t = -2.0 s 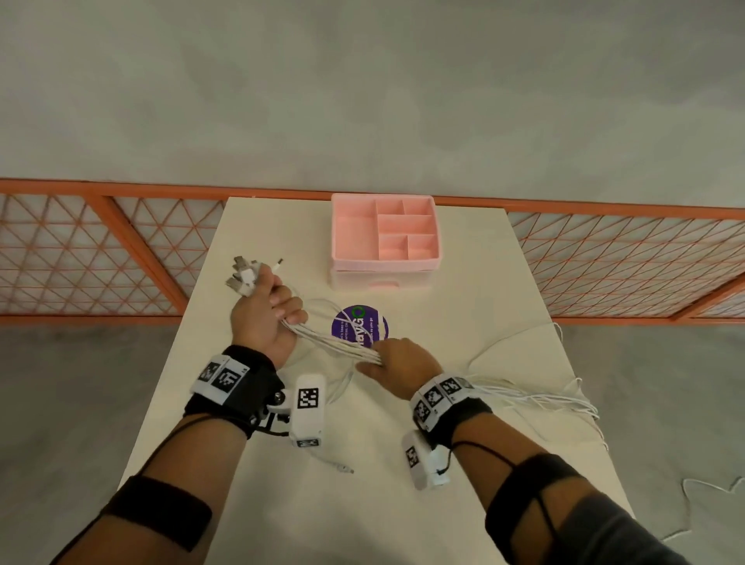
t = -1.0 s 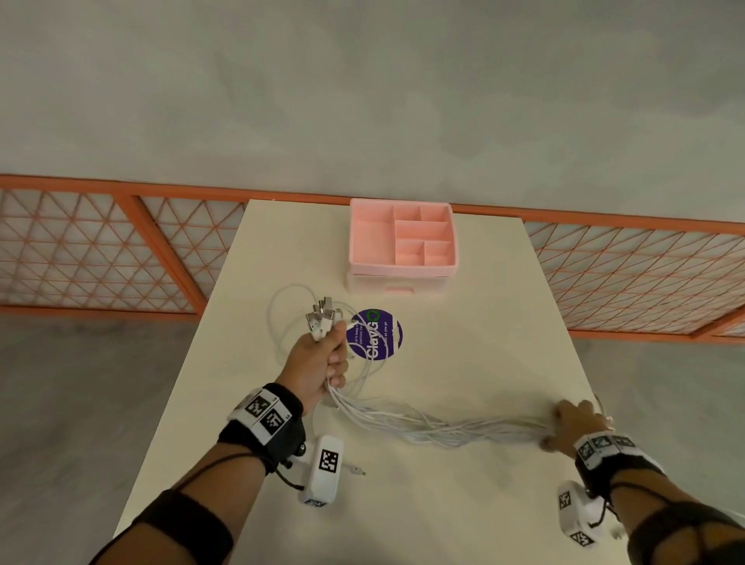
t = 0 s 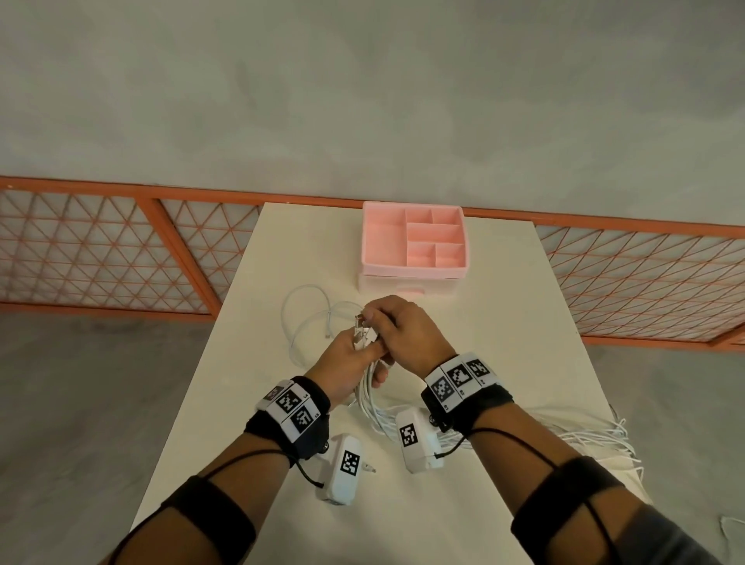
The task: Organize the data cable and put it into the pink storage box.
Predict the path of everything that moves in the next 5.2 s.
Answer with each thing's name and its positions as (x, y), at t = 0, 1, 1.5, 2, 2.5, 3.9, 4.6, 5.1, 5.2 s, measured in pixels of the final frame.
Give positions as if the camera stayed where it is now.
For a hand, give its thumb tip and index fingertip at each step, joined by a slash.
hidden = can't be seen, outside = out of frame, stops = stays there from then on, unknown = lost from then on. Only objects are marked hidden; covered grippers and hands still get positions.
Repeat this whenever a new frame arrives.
bundle of white data cables: (375, 410) (353, 358) (374, 435) (358, 426) (370, 418) (387, 387) (392, 380) (402, 391) (404, 394)
single white data cable: (371, 375) (371, 375) (371, 375) (346, 390) (357, 376) (377, 353) (402, 296) (419, 306) (414, 310)
left hand: (386, 340)/(389, 348) (352, 322)/(357, 330) (329, 360)/(323, 366) (333, 359)/(329, 369) (337, 349)/(335, 358) (346, 312)/(347, 325) (377, 308)/(379, 311) (374, 316)/(373, 334) (382, 319)/(377, 338)
right hand: (369, 309)/(363, 313) (344, 371)/(347, 373) (367, 396)/(376, 415) (373, 404)/(358, 386) (382, 377)/(380, 378) (394, 345)/(381, 346) (404, 294)/(397, 314) (435, 331)/(426, 312) (407, 331)/(400, 315)

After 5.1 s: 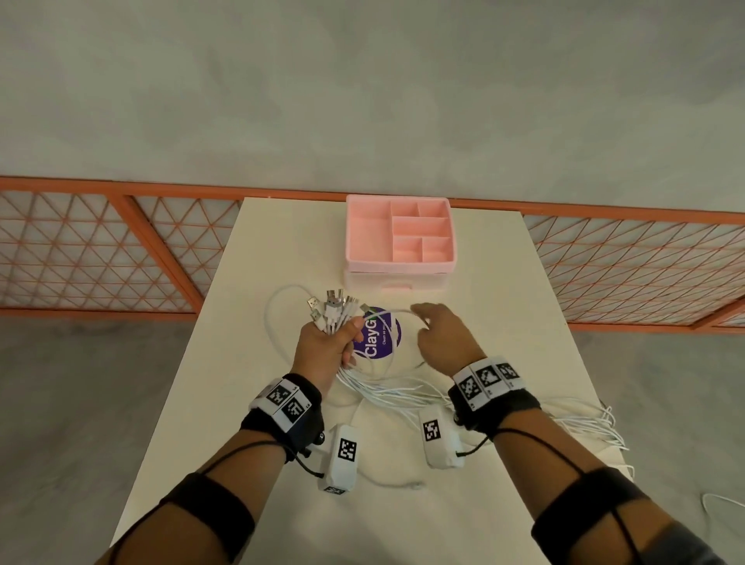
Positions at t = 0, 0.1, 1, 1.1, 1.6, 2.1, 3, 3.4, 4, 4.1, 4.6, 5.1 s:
bundle of white data cables: (390, 394) (391, 397) (384, 401) (380, 402) (413, 411) (415, 403) (386, 353) (396, 415) (348, 422) (345, 423) (366, 415) (353, 413)
single white data cable: (402, 312) (395, 318) (375, 324) (375, 316) (487, 272) (530, 387) hidden hidden hidden hidden hidden hidden
single white data cable: (277, 292) (277, 292) (277, 292) (277, 292) (277, 292) (277, 292) (277, 292) (277, 292) (277, 292) (335, 344) (389, 361) (353, 320)
left hand: (359, 317)/(358, 336) (367, 320)/(363, 340) (363, 328)/(366, 335) (360, 328)/(362, 332) (353, 338)/(353, 341) (332, 314)/(333, 333) (267, 265)/(277, 285) (312, 310)/(308, 329) (310, 343)/(308, 361) (308, 348)/(307, 365) (319, 340)/(319, 349) (327, 338)/(329, 348)
right hand: (423, 330)/(413, 310) (394, 331)/(386, 315) (370, 331)/(383, 348) (375, 317)/(380, 333) (587, 234)/(571, 234) (617, 326)/(596, 328) (461, 391)/(468, 395) (502, 443)/(515, 411) (364, 387)/(345, 374) (369, 384)/(361, 372) (392, 330)/(390, 334) (352, 315)/(354, 319)

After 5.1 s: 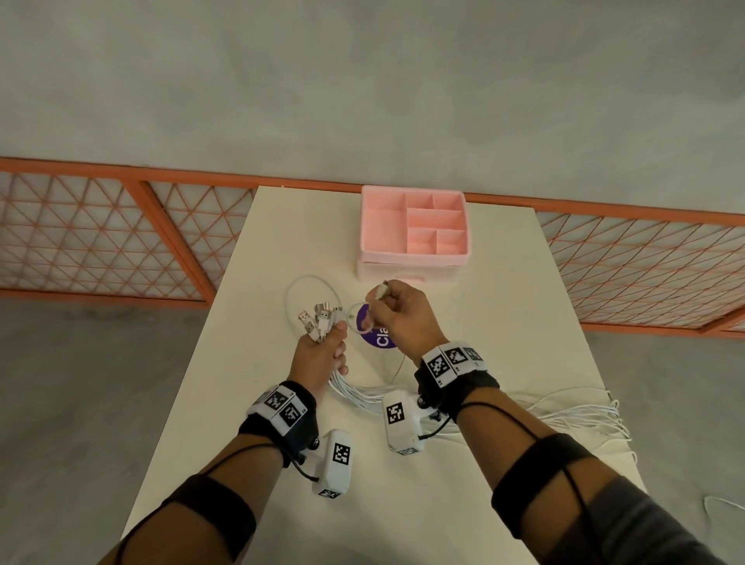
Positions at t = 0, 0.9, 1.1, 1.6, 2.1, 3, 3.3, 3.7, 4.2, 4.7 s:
bundle of white data cables: (367, 398) (376, 391) (378, 383) (387, 382) (406, 392) (414, 377) (421, 375) (437, 395) (441, 392) (393, 352)
single white data cable: (375, 305) (355, 339) (361, 335) (389, 351) (441, 326) (414, 319) (439, 328) (495, 300) (565, 388) hidden
left hand: (343, 325)/(345, 334) (339, 315)/(346, 331) (335, 311)/(347, 318) (340, 308)/(347, 318) (367, 306)/(360, 318) (368, 295)/(365, 297) (362, 295)/(359, 294) (391, 307)/(388, 312) (363, 292)/(369, 311) (379, 271)/(379, 297)
right hand: (370, 303)/(372, 307) (363, 349)/(348, 346) (371, 344)/(364, 347) (404, 359)/(403, 358) (475, 316)/(469, 299) (428, 327)/(421, 327) (473, 342)/(468, 348) (573, 262)/(580, 248) (642, 356)/(689, 355) (375, 377)/(382, 345)

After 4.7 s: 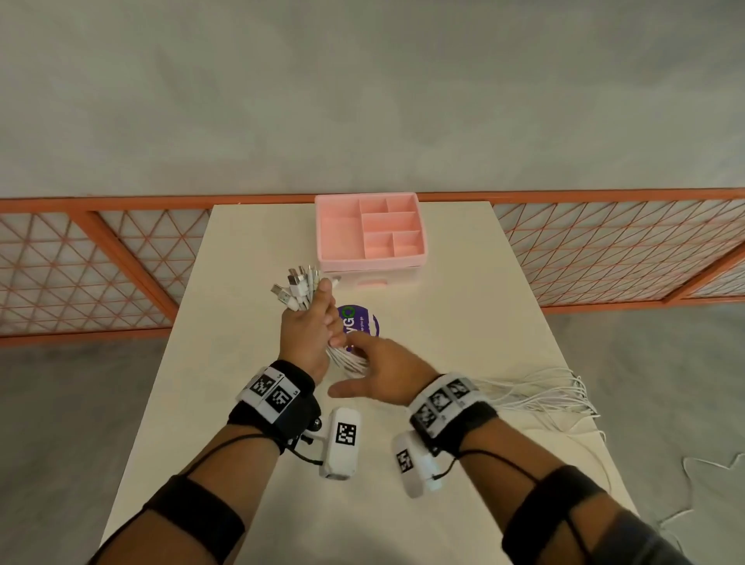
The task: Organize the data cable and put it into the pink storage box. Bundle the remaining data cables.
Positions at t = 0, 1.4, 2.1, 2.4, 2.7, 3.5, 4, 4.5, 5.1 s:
bundle of white data cables: (349, 361) (401, 414) (346, 401) (347, 407) (342, 382) (351, 385) (365, 339) (371, 314) (386, 301)
left hand: (327, 281)/(329, 307) (344, 324)/(333, 346) (347, 350)/(353, 351) (350, 341)/(355, 355) (345, 315)/(346, 320) (367, 352)/(367, 343) (395, 361)/(371, 374) (398, 326)/(363, 364) (389, 322)/(397, 349)
right hand: (334, 389)/(341, 354) (493, 394)/(488, 369) (303, 323)/(297, 319) (303, 324)/(305, 306) (310, 336)/(326, 289) (350, 406)/(359, 403) (371, 355)/(378, 350) (384, 311)/(372, 304) (397, 265)/(424, 279)

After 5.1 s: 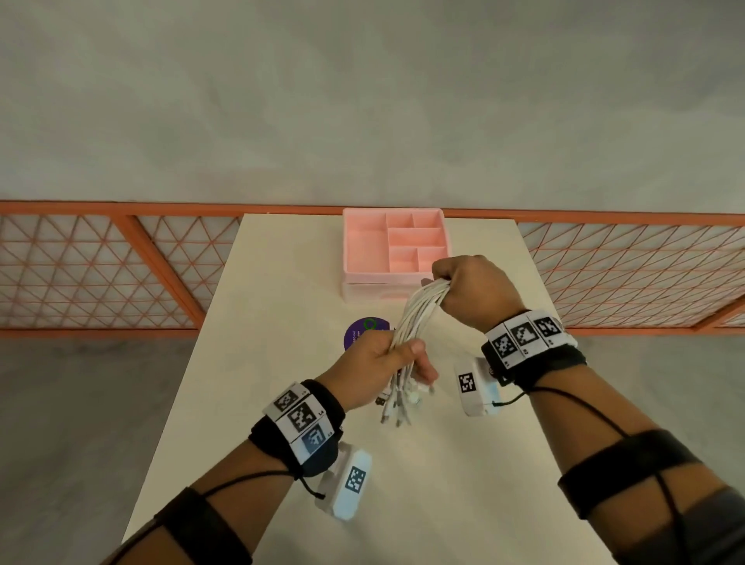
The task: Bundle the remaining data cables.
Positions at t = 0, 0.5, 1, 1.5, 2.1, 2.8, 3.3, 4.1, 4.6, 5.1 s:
bundle of white data cables: (413, 317) (410, 319) (401, 309) (375, 338) (369, 351) (429, 340) (422, 338) (401, 328) (397, 284) (366, 310)
left hand: (416, 338)/(423, 365) (445, 354)/(414, 379) (408, 272)/(384, 316) (368, 253)/(372, 302) (390, 314)/(379, 332) (466, 351)/(442, 373) (434, 335)/(412, 358) (398, 315)/(403, 330) (379, 251)/(367, 272) (357, 257)/(357, 268)
right hand: (425, 282)/(453, 296) (406, 288)/(441, 295) (396, 334)/(390, 337) (352, 386)/(379, 401) (383, 415)/(407, 415) (450, 333)/(446, 309) (422, 331)/(414, 337) (410, 325)/(413, 327) (394, 338)/(394, 350) (358, 398)/(385, 406)

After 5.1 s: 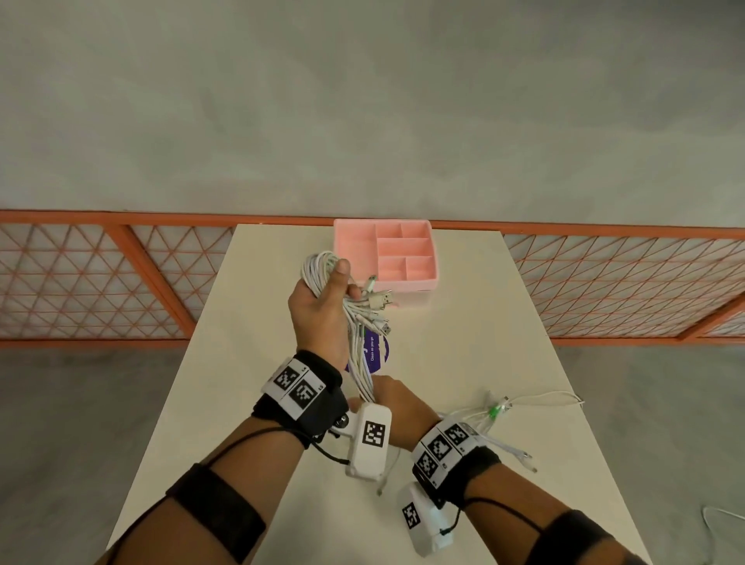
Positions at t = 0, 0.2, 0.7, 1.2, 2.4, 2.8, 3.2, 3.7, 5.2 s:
bundle of white data cables: (353, 315) (347, 322) (352, 326) (386, 334) (398, 330) (396, 324) (389, 314) (376, 312) (347, 313)
left hand: (343, 263)/(344, 274) (352, 278)/(340, 282) (384, 336)/(355, 320) (400, 357)/(394, 337) (397, 329)/(391, 335) (397, 318)/(390, 326) (388, 299)/(374, 314) (372, 291)/(371, 300) (385, 324)/(351, 298)
right hand: (344, 401)/(371, 409) (355, 400)/(371, 405) (389, 372)/(378, 365) (397, 340)/(408, 320) (409, 298)/(417, 297) (402, 313)/(401, 304) (391, 356)/(387, 348) (370, 358)/(369, 366) (370, 358)/(363, 364)

